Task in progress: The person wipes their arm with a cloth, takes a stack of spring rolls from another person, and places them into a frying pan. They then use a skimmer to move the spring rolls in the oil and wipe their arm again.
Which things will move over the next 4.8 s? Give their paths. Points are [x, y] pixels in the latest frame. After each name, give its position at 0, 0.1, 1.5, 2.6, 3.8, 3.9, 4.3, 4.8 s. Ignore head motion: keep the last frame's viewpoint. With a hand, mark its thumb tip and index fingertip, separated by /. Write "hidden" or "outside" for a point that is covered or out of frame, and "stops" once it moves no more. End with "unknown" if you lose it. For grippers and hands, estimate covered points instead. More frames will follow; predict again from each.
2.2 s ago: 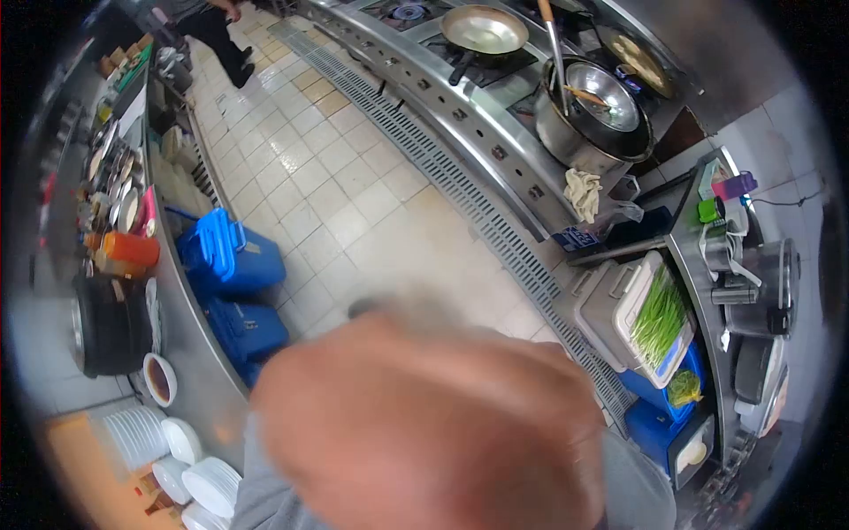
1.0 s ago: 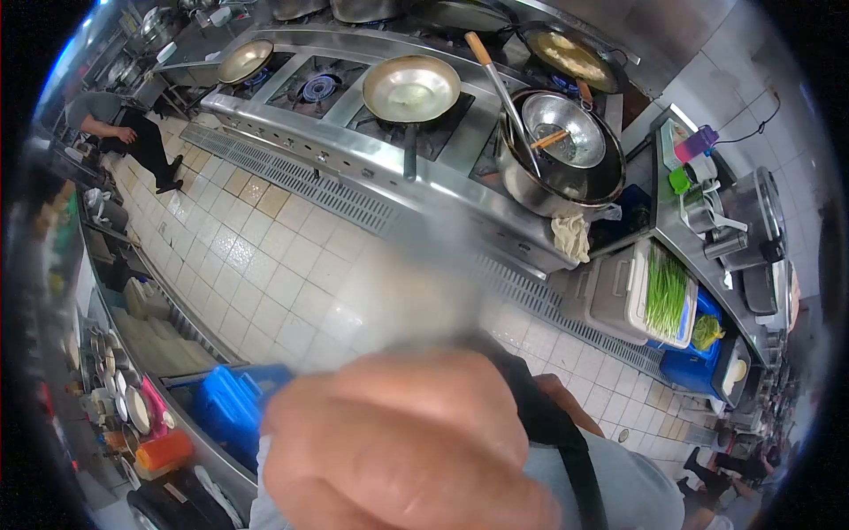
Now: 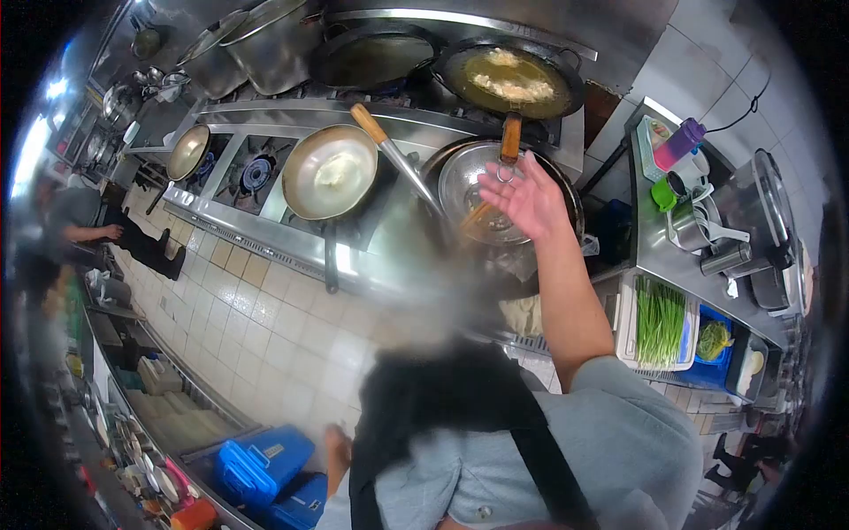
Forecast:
wire mesh skimmer with wooden handle: [512, 119] [512, 119] [552, 122] [582, 107] [549, 100] [551, 98] [572, 98] [630, 183]
battered fried food pieces: [512, 82] [512, 82] [489, 82] [482, 84] [498, 92] stops
left hand: [336, 412]/[335, 414] [348, 425]/[343, 426] [354, 409]/[351, 411] [357, 412]/[360, 416] [363, 412]/[364, 417] [361, 407]/[365, 414] [368, 417]/[367, 419] [358, 416]/[355, 417]
right hand: [530, 153]/[508, 153] [531, 136]/[507, 140] [556, 160]/[557, 159] [573, 185]/[586, 156] [558, 151]/[556, 136] [560, 155]/[558, 137] [578, 168]/[577, 147] [623, 297]/[635, 258]

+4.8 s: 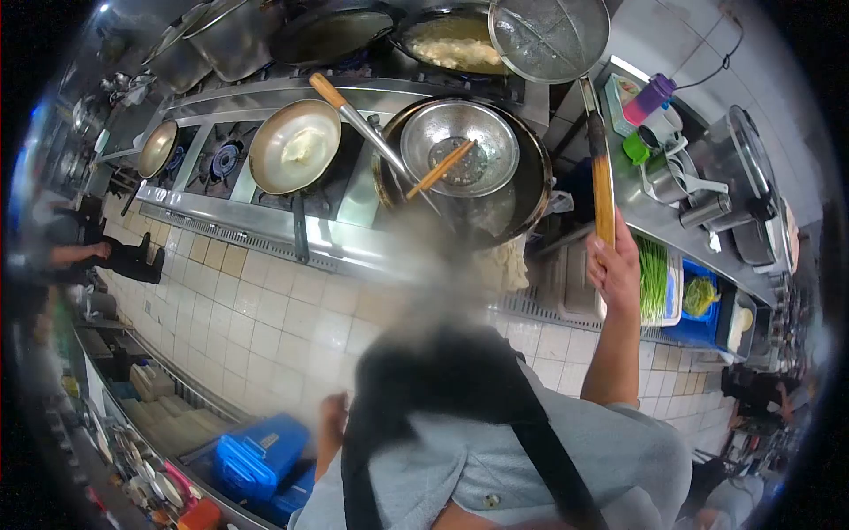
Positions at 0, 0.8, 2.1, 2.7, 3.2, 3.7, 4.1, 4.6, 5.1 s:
wire mesh skimmer with wooden handle: [594, 126] [562, 195] [513, 77] [505, 61] [534, 72] [496, 72] [483, 52] [495, 53] [537, 72]
battered fried food pieces: [455, 53] [455, 53] [451, 49] [439, 45] [439, 45] [438, 41] [417, 37] [428, 42] [428, 42]
left hand: [344, 392]/[342, 394] [342, 429]/[341, 435] [359, 416]/[354, 402] [357, 403]/[356, 396] [359, 400]/[353, 398] [355, 397]/[354, 400] [361, 410]/[362, 408] [360, 400]/[359, 396] [361, 399]/[356, 396]
right hand: [598, 237]/[606, 199] [573, 317]/[587, 274] [527, 126]/[524, 112] [523, 139]/[530, 107] [531, 138]/[541, 112] [504, 110]/[504, 103] [493, 114]/[495, 87] [515, 132]/[519, 98] [535, 128]/[537, 107]

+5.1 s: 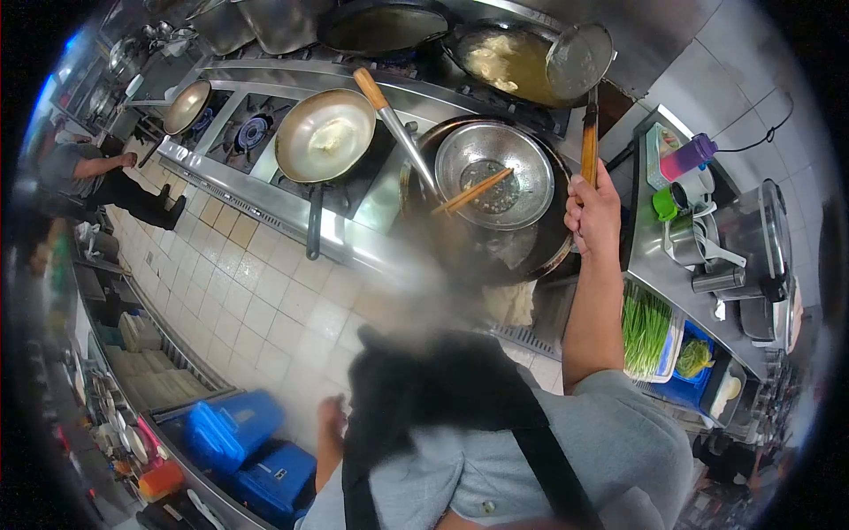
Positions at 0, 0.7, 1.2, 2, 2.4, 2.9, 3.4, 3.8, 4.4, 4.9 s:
wire mesh skimmer with wooden handle: [590, 117] [544, 93] [548, 88] [581, 96] [587, 118] [548, 99] [535, 82] [538, 86] [561, 91] [606, 121]
battered fried food pieces: [492, 62] [490, 57] [482, 50] [491, 60] [491, 60] [499, 57] [481, 48] [486, 50] [499, 64] [499, 64]
right hand: [576, 175]/[581, 153] [550, 143]/[550, 131] [552, 169]/[561, 135] [569, 181]/[583, 148] [575, 180]/[582, 158] [547, 144]/[547, 129] [536, 147]/[541, 120] [532, 164]/[547, 132] [554, 194]/[571, 156] [589, 180]/[605, 154]

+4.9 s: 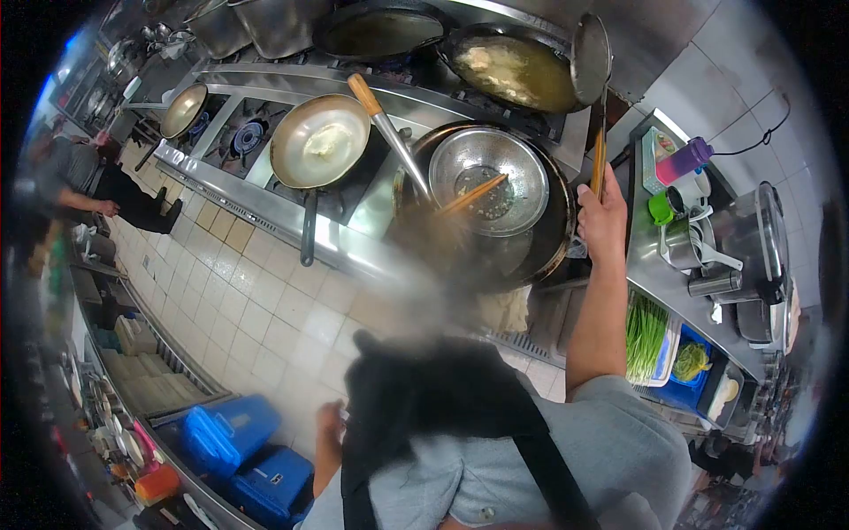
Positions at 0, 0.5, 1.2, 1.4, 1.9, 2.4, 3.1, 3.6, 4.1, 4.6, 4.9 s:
wire mesh skimmer with wooden handle: [601, 126] [550, 120] [547, 104] [543, 100] [541, 100] [589, 118] [531, 114] [547, 118] [537, 117] stops
battered fried food pieces: [496, 72] [495, 71] [488, 67] [485, 66] [484, 70] [484, 70] [507, 72] [511, 66] [509, 62] [521, 81] [521, 81]
left hand: [343, 408]/[340, 400] [343, 417]/[339, 404] [342, 402]/[339, 402] [340, 403]/[340, 403] [341, 410]/[338, 401] [342, 410]/[340, 405] [341, 413]/[341, 404] [340, 409]/[341, 403] [337, 402]/[337, 395] [329, 401]/[331, 404] [323, 352]/[313, 336]
right hand: [583, 186]/[600, 160] [561, 155]/[560, 153] [549, 174]/[555, 143] [545, 178]/[558, 145] [547, 180]/[558, 146] [576, 170]/[581, 155] [547, 139]/[545, 140] [557, 151]/[556, 144] [551, 148]/[548, 144] [561, 185]/[517, 183] [435, 315]/[424, 308]

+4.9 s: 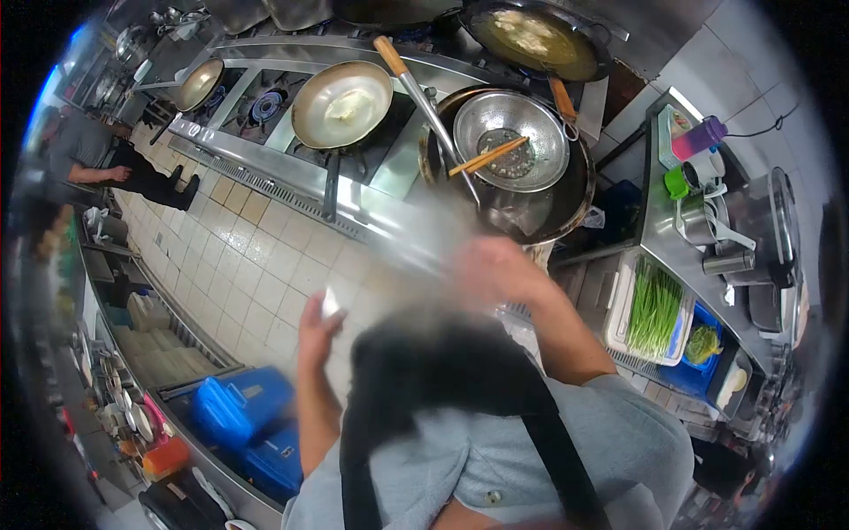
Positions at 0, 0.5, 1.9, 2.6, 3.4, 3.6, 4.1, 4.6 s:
white paper tissue: [330, 303] [343, 334] outside outside outside hidden hidden hidden
left hand: [343, 309]/[332, 293] [349, 345]/[346, 323] outside outside outside outside outside outside
right hand: [461, 262]/[450, 256] [357, 324]/[360, 318] outside outside [554, 431]/[547, 422] [540, 393]/[531, 381] [523, 372]/[514, 361] [477, 368]/[469, 357]

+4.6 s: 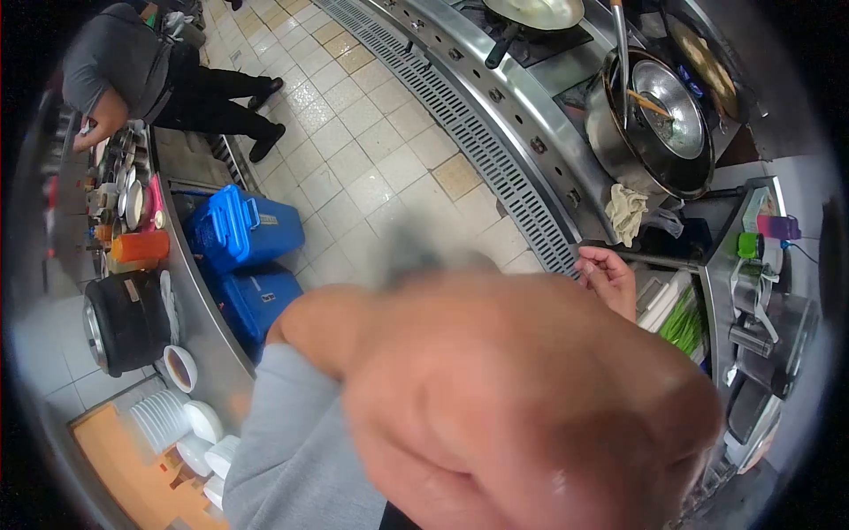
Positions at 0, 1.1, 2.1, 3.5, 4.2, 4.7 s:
white paper tissue: hidden [137, 302] [714, 151] [747, 163] [651, 87] [724, 97]
left hand: outside/[685, 498] [136, 281]/[152, 298] [721, 162]/[725, 174] [727, 97]/[734, 139] [649, 72]/[651, 76] [622, 68]/[618, 70]
right hand: [585, 260]/[580, 247] [463, 186]/[461, 177] [585, 180]/[580, 171] [697, 154]/[696, 146] [665, 96]/[660, 90] [741, 123]/[741, 106]

